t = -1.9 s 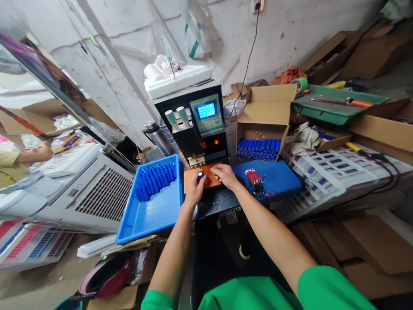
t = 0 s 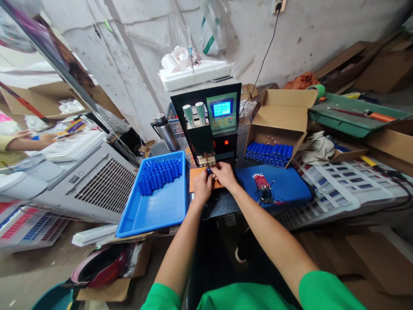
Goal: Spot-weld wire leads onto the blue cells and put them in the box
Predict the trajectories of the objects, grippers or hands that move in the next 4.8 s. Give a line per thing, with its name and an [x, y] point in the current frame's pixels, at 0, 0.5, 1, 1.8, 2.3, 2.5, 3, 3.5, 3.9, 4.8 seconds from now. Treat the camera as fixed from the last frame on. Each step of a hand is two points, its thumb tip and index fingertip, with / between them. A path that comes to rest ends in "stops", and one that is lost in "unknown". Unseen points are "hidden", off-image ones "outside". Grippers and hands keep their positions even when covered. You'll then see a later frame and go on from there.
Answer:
blue cylindrical battery cell: [209, 172] [210, 172] [210, 173] [235, 161] hidden hidden hidden hidden hidden hidden
left hand: [211, 174]/[211, 172] [211, 174]/[212, 173] [212, 174]/[213, 175] [215, 174]/[212, 170] [215, 173]/[212, 170] [215, 173]/[212, 171] [215, 173]/[213, 171] [216, 172]/[213, 170] [216, 172]/[214, 170] [230, 175]/[230, 171]
right hand: [210, 166]/[212, 170] [209, 166]/[212, 170] [211, 166]/[213, 171] [235, 159]/[233, 159] [267, 147]/[266, 144] [268, 146]/[267, 146] [282, 152]/[279, 148] [275, 173]/[270, 170] [275, 174]/[271, 174] [261, 167]/[253, 165]

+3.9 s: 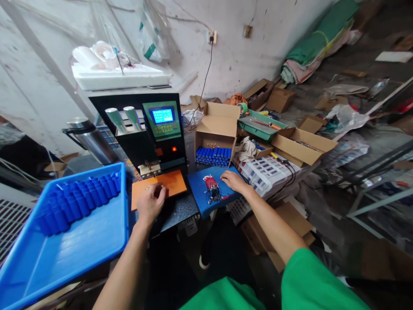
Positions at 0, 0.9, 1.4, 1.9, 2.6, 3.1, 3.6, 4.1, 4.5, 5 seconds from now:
blue cylindrical battery cell: hidden hidden hidden hidden hidden [102, 206] [158, 198] [162, 198] [157, 190] [157, 187]
thin red and black wire lead: hidden [197, 176] [186, 185] [172, 196] [163, 196] [166, 194] [174, 197] [171, 200] [167, 187] [160, 181]
left hand: [164, 187]/[162, 186] [177, 188]/[177, 183] [179, 192]/[181, 192] [173, 196]/[175, 199] [104, 213]/[102, 196] [111, 205]/[106, 200] [163, 201]/[162, 197] [168, 201]/[166, 195] [163, 191]/[162, 189] [161, 190]/[161, 186]
right hand: [222, 179]/[219, 179] [206, 175]/[200, 174] [194, 184]/[189, 181] [172, 195]/[176, 195] [162, 191]/[167, 193] [165, 188]/[169, 190] [171, 195]/[174, 195] [169, 198]/[174, 198] [165, 180]/[168, 183] [158, 181]/[160, 184]

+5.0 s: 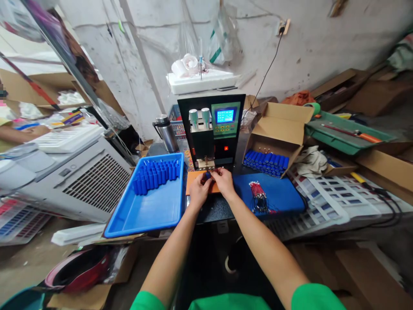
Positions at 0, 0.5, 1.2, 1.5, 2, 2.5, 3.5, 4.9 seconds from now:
thin red and black wire lead: [212, 171] [210, 171] [213, 174] [214, 178] [216, 181] [212, 184] [218, 181] [217, 178]
left hand: [211, 178]/[211, 175] [211, 178]/[211, 176] [211, 178]/[211, 177] [212, 178]/[211, 178] [210, 190]/[210, 185] [210, 188]/[211, 190] [214, 189]/[214, 177] [212, 178]/[212, 177]
right hand: [211, 170]/[211, 173] [210, 171]/[210, 173] [211, 175]/[214, 179] [212, 175]/[216, 182] [215, 173]/[218, 180] [212, 181]/[214, 183] [218, 177]/[220, 181] [217, 171]/[218, 176]

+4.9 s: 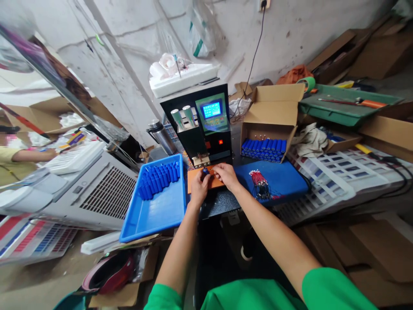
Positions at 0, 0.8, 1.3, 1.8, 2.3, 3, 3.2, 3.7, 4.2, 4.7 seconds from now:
blue cylindrical battery cell: [205, 174] [205, 173] [206, 173] [206, 173] [210, 173] [226, 167] [236, 154] [259, 138] hidden hidden
left hand: [210, 174]/[210, 173] [208, 174]/[209, 170] [209, 175]/[209, 170] [209, 174]/[210, 172] [210, 176]/[211, 171] [223, 168]/[223, 165] [227, 171]/[226, 166] [220, 176]/[220, 174] stops

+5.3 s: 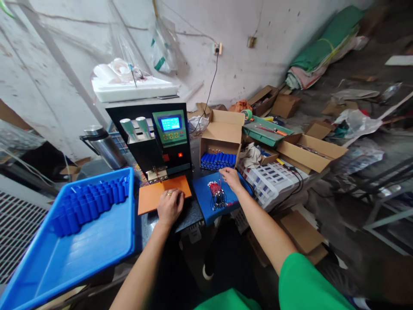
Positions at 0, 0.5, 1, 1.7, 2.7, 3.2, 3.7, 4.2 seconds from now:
blue cylindrical battery cell: hidden hidden hidden hidden [121, 202] [160, 195] stops
thin red and black wire lead: [219, 177] [222, 166] [191, 193] [167, 204] [170, 199] [172, 195] [173, 193] [166, 187]
left hand: [182, 194]/[182, 193] [181, 194]/[181, 191] [191, 201]/[191, 199] [150, 210]/[153, 209] [131, 201]/[126, 196] [166, 196]/[165, 197] [168, 194]/[169, 192] [167, 194]/[168, 188]
right hand: [218, 170]/[221, 174] [224, 159]/[224, 162] [193, 180]/[193, 184] [168, 202]/[171, 204] [172, 194]/[174, 197] [174, 191]/[174, 194] [173, 187]/[174, 190] [167, 185]/[168, 188]

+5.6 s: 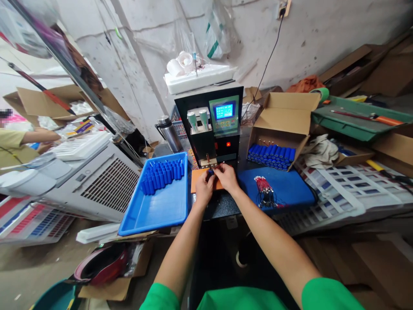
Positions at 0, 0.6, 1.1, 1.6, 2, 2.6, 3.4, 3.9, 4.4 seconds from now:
thin red and black wire lead: [212, 168] [216, 173] [218, 175] [220, 178] [216, 179] [222, 177] [222, 175] [216, 170] [214, 168]
left hand: [214, 175]/[214, 171] [214, 175]/[215, 173] [216, 176]/[216, 173] [211, 185]/[211, 182] [214, 182]/[215, 183] [217, 184]/[217, 176] [216, 176]/[216, 174] stops
right hand: [214, 168]/[214, 171] [215, 175]/[217, 176] [218, 174]/[221, 178] [220, 172]/[223, 176] [217, 177]/[218, 179] [222, 172]/[223, 175] [220, 168]/[223, 173] [216, 166]/[219, 172] [212, 168]/[214, 172]

